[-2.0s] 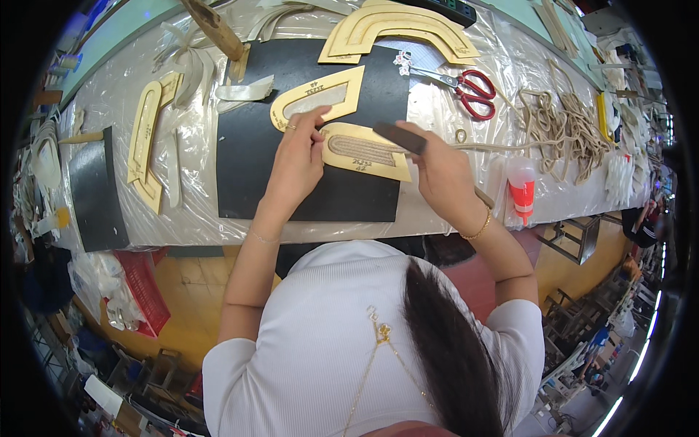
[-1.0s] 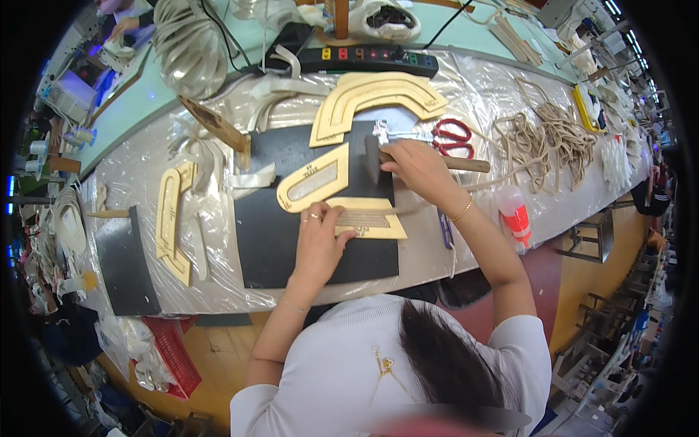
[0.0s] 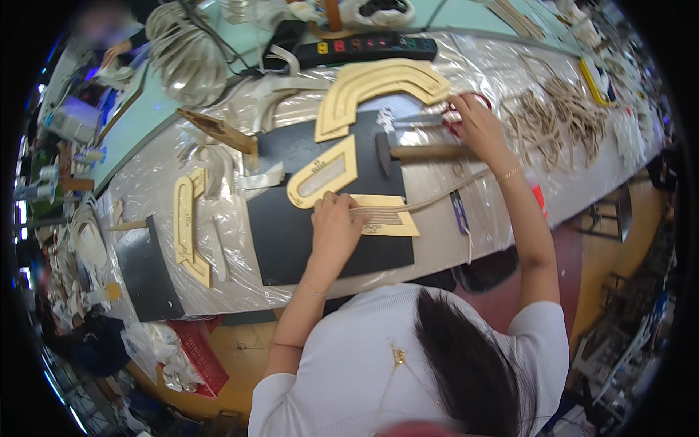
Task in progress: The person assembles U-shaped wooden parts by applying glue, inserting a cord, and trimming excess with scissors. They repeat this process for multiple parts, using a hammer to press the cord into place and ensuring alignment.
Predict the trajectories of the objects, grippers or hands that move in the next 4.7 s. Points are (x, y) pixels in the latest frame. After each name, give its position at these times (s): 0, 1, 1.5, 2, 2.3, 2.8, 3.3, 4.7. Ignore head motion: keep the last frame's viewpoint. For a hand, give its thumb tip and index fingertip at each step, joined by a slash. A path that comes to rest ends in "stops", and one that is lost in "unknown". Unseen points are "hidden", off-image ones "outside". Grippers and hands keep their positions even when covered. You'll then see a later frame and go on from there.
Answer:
red-handled scissors: (446, 119) (440, 257) (428, 255) (426, 257) (426, 255) (428, 254) (474, 215) hidden
glue bottle with red label: (534, 192) (534, 192) (534, 192) (534, 192) (534, 192) (534, 192) (534, 192) (445, 159)
long beige cord: (464, 184) (483, 171) (490, 182) (491, 183) (491, 182) (499, 150) stops
flat oblong coil of beige cord: (374, 216) (377, 229) (379, 241) (382, 243) (379, 241) (367, 241) (334, 229) (384, 250)
left hand: (363, 216)/(350, 207) (358, 230)/(361, 214) (366, 245)/(368, 228) (366, 246)/(368, 229) (365, 244)/(366, 228) (350, 243)/(350, 228) (336, 216)/(336, 207) (395, 252)/(392, 250)
right hand: (460, 120)/(452, 100) (445, 278)/(434, 261) (427, 279)/(419, 265) (427, 275)/(419, 269) (423, 274)/(419, 270) (409, 274)/(421, 258) (485, 229)/(491, 212) (544, 194)/(435, 78)

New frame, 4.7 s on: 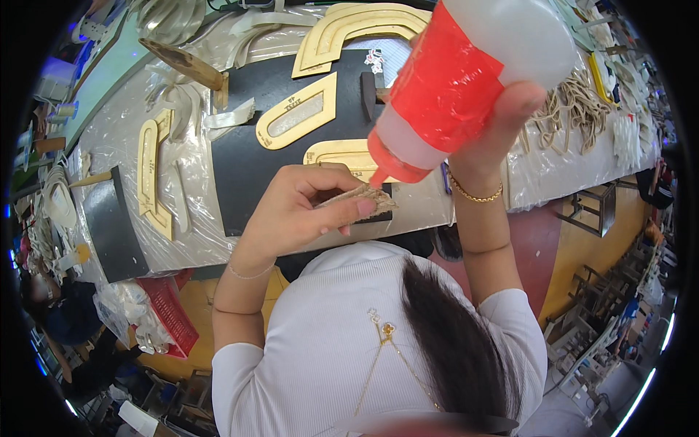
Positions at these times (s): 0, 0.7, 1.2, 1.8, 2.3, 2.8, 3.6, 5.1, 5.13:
glue bottle with red label: (459, 76) (451, 90) (492, 122) (433, 150) (425, 155) (467, 130) (480, 121) (519, 165) (520, 162)
U-shaped wooden template: (347, 158) (347, 158) (347, 158) (347, 158) (353, 163) (348, 166) (114, 188) (130, 182) (130, 182)
U-shaped wooden template: (297, 114) (297, 114) (297, 114) (297, 114) (297, 114) (297, 114) (297, 114) (325, 174) (326, 174)
flat oblong coil of beige cord: (360, 199) (352, 199) (300, 189) (232, 199) (200, 205) stops
left hand: (373, 202)/(370, 201) (363, 203)/(364, 198) (299, 173)/(306, 172) (234, 182)/(211, 166) (329, 188)/(316, 146) (326, 192)/(310, 152) (125, 208)/(108, 230) (320, 193)/(322, 144) (317, 193)/(320, 144)
right hand: (577, 151)/(445, 5) (516, 127)/(460, 36) (586, 199)/(491, 62) (419, 185)/(438, 124) (402, 178)/(427, 130) (513, 138)/(476, 103) (526, 130)/(485, 94) (506, 176)/(529, 143) (507, 168)/(530, 138)

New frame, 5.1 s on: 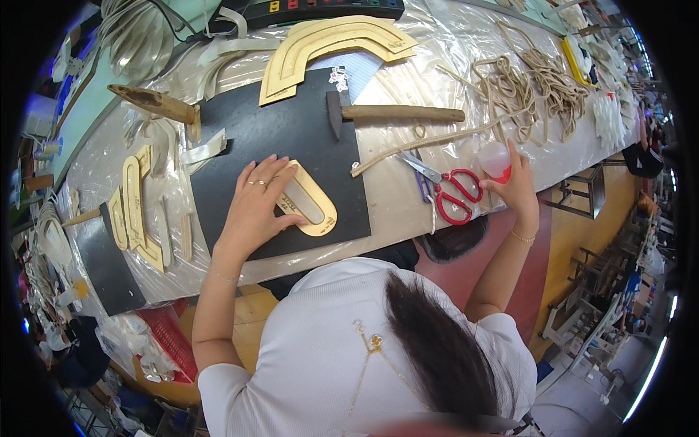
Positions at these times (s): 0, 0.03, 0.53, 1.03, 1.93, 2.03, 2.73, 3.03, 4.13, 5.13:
red-handled scissors: (443, 184) (443, 184) (443, 184) (443, 184) (443, 184) (443, 184) (443, 184) (443, 184) (443, 184) (437, 232)
U-shaped wooden template: (300, 198) (301, 198) (291, 194) (300, 193) (299, 199) (300, 199) (304, 198) (309, 197) (307, 199) (332, 211)
long beige cord: (437, 140) (437, 140) (466, 130) (439, 144) (418, 156) (419, 156) (422, 158) (428, 156) (427, 143) (418, 137)
left hand: (299, 215)/(296, 167) (297, 216)/(294, 167) (292, 211)/(281, 175) (299, 212)/(279, 184) (300, 221)/(277, 197) (300, 222)/(279, 199) (295, 224)/(292, 198) (294, 225)/(291, 198) (344, 232)/(340, 200) (349, 198)/(343, 182)
right hand: (486, 175)/(506, 140) (485, 168)/(506, 135) (407, 123)/(408, 116) (342, 183)/(347, 166) (310, 206)/(315, 195) (309, 205)/(315, 195) (332, 197)/(333, 189) (347, 193)/(346, 187) (357, 190)/(352, 179) (419, 259)/(427, 232)

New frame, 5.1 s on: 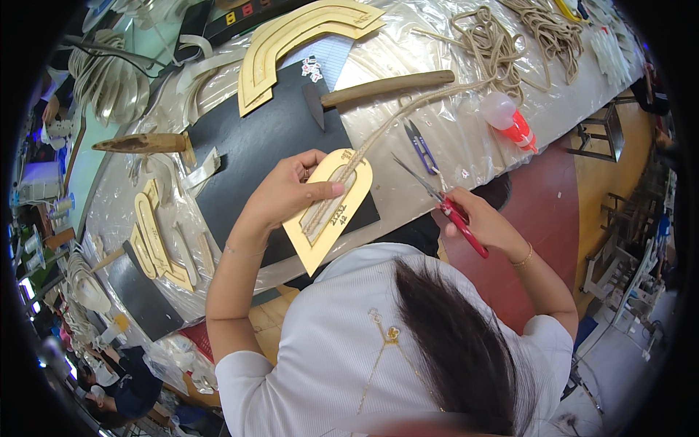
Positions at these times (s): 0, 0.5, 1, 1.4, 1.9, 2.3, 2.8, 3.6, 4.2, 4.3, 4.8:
red-handled scissors: (446, 205) (394, 179) (395, 176) (394, 178) (392, 177) (391, 177) (392, 178) (452, 154) (424, 163) stops
U-shaped wooden template: (329, 205) (335, 201) (331, 195) (331, 194) (330, 194) (330, 195) (330, 195) (321, 194) (354, 194) (355, 193) (340, 205)
long beige cord: (410, 108) (409, 102) (408, 102) (408, 102) (405, 102) (404, 102) (405, 102) (394, 124) (388, 146) (391, 151) (412, 126)
left hand: (346, 187)/(340, 172) (353, 181)/(344, 165) (347, 176)/(339, 157) (348, 175)/(339, 157) (348, 175)/(337, 157) (349, 176)/(338, 157) (348, 176)/(337, 158) (323, 178)/(323, 166) (346, 180)/(343, 168) (346, 175)/(341, 163) (335, 172)/(328, 177)
right hand: (434, 236)/(441, 205) (399, 216)/(409, 164) (398, 214)/(414, 161) (397, 216)/(414, 169) (390, 214)/(412, 172) (390, 215)/(412, 172) (391, 215)/(412, 173) (476, 162)/(476, 137) (369, 171)/(364, 153) (367, 172)/(363, 157) (343, 186)/(345, 177)

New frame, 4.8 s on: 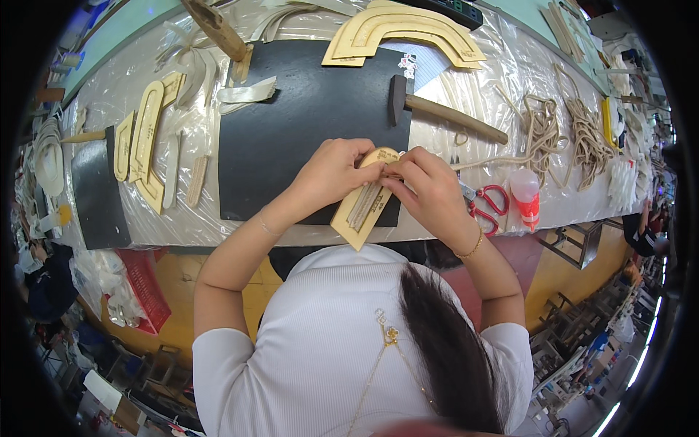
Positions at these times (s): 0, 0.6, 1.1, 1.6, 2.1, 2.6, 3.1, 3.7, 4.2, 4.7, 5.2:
U-shaped wooden template: (366, 197) (326, 137) (338, 160) (338, 160) (340, 162) (339, 164) (340, 162) (338, 162) (339, 158) (337, 156) (346, 172)
long beige cord: (475, 164) (442, 193) (460, 172) (443, 168) (449, 159) (448, 159) (455, 160) (458, 155) (462, 155) (472, 151) (456, 143)
left hand: (382, 165)/(368, 165) (291, 134)/(287, 129) (338, 195)/(330, 160) (314, 198)/(311, 184) (310, 197)/(307, 179) (325, 201)/(316, 169) (319, 190)/(313, 164) (315, 190)/(313, 163) (346, 195)/(348, 172) (356, 183)/(361, 158) (358, 175)/(348, 148)
right hand: (387, 181)/(395, 174) (417, 207)/(411, 193) (382, 190)/(379, 172) (337, 194)/(335, 181) (337, 170)/(336, 162) (335, 171)/(335, 161) (361, 167)/(364, 161) (359, 166)/(363, 160) (377, 160)/(376, 153) (418, 165)/(421, 154) (477, 217)/(487, 195)

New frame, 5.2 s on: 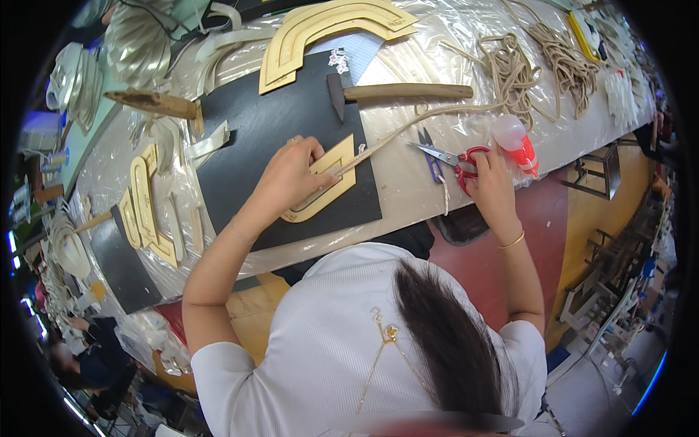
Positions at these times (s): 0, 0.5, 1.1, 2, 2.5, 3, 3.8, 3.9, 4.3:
red-handled scissors: (460, 164) (444, 197) (401, 164) (398, 172) (445, 170) stops
U-shaped wooden template: (321, 181) (351, 174) (347, 171) (351, 173) (320, 173) (304, 169) stops
long beige cord: (426, 115) (423, 106) (424, 111) (427, 106) (416, 103) (407, 97) (413, 112) (416, 113) (347, 131)
left hand: (333, 180)/(316, 158) (370, 163)/(367, 149) (364, 159)/(361, 140) (367, 157)/(356, 143) (326, 148)/(323, 137) (268, 195)/(261, 209) (297, 193)/(289, 176) (293, 199)/(284, 183) (209, 212)/(200, 201)
right hand: (474, 181)/(475, 156) (440, 224)/(432, 202) (392, 213)/(419, 146) (379, 206)/(408, 174) (449, 186)/(461, 162) (386, 97)/(387, 83) (310, 188)/(303, 171) (304, 194)/(297, 180) (398, 120)/(396, 110)

